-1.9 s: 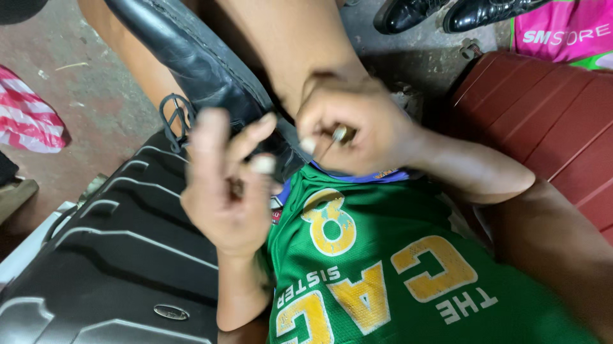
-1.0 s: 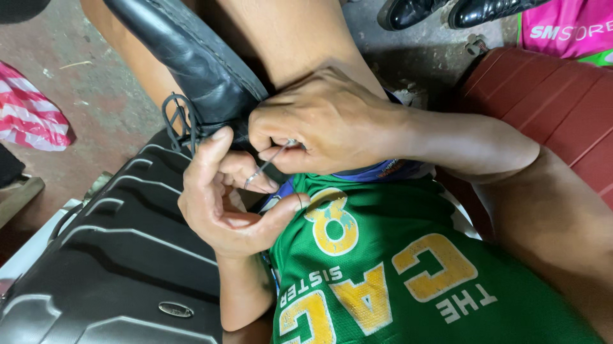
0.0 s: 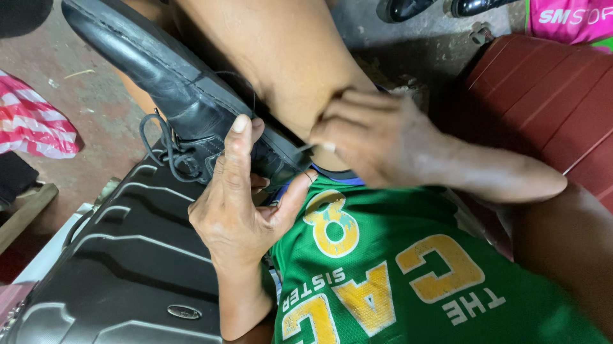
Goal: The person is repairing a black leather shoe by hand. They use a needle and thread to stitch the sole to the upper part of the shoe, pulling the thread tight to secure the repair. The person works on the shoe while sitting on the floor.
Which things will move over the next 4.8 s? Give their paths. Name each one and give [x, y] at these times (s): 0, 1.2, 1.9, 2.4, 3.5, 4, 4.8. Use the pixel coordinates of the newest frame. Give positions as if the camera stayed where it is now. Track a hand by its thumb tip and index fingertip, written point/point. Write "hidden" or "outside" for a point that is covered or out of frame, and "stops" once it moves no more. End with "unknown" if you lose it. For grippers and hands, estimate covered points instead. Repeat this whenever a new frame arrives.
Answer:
black leather lace-up shoe: [196, 107] [194, 112] [195, 101] [200, 100] [201, 108] [204, 105] [211, 104]
wooden-handled stitching awl: [311, 146] [292, 150] [296, 122] [297, 124] [252, 134] [319, 95] [328, 106]
black stitching thread: [241, 81] hidden [221, 173] [201, 177] hidden [277, 116] [277, 127]
left hand: [311, 164]/[231, 111] [235, 174]/[231, 165] [187, 192]/[193, 218] [243, 174]/[233, 161] [245, 148]/[238, 133] [244, 152]/[241, 140] [258, 153]/[248, 133]
right hand: [329, 143]/[317, 128] [273, 196]/[241, 104] [267, 170]/[243, 84] [272, 172]/[247, 82] [264, 118]/[243, 121] [301, 111]/[303, 96] [296, 121]/[316, 125]

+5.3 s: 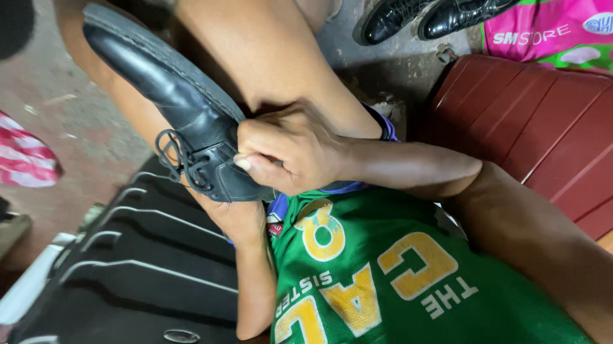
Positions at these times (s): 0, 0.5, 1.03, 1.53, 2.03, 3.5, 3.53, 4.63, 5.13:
black leather lace-up shoe: [192, 115] [155, 136] [143, 48] [166, 51] [155, 60] [279, 43] [284, 45] [119, 131] [88, 137]
wooden-handled stitching awl: [380, 67] [421, 36] hidden hidden hidden hidden hidden hidden hidden
large metal scissors: hidden hidden hidden hidden hidden hidden hidden [148, 97] [160, 184]
black stitching thread: [209, 162] [164, 182] [131, 198] hidden hidden hidden hidden hidden hidden
left hand: [244, 160]/[196, 150] [185, 178]/[166, 154] [174, 93]/[168, 78] [180, 78]/[171, 59] [167, 74]/[157, 59] [287, 70]/[292, 76] [287, 70]/[293, 76] [109, 212]/[152, 135] [121, 168]/[142, 142]
right hand: [248, 163]/[258, 157] outside/[420, 7] outside outside outside unknown

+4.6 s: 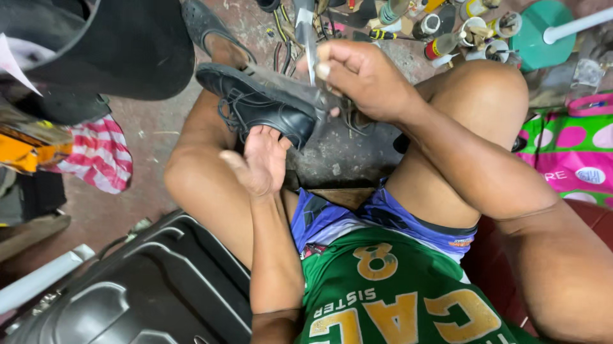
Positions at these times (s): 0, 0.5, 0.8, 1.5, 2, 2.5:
black leather lace-up shoe: [257, 103] [229, 104] [195, 124] [182, 173] [210, 122] [219, 124]
large metal scissors: [315, 72] [270, 147] [256, 149] [279, 203] [299, 163] [317, 171]
left hand: [222, 158]/[270, 117] [238, 134]/[257, 122] [209, 138]/[235, 128] [196, 211]/[228, 184] [284, 160]/[259, 142] [263, 163]/[241, 143]
right hand: [316, 72]/[299, 72] [286, 148]/[281, 131] [293, 178]/[300, 152] [317, 237]/[303, 216] [337, 221]/[335, 211] [367, 224]/[408, 221]

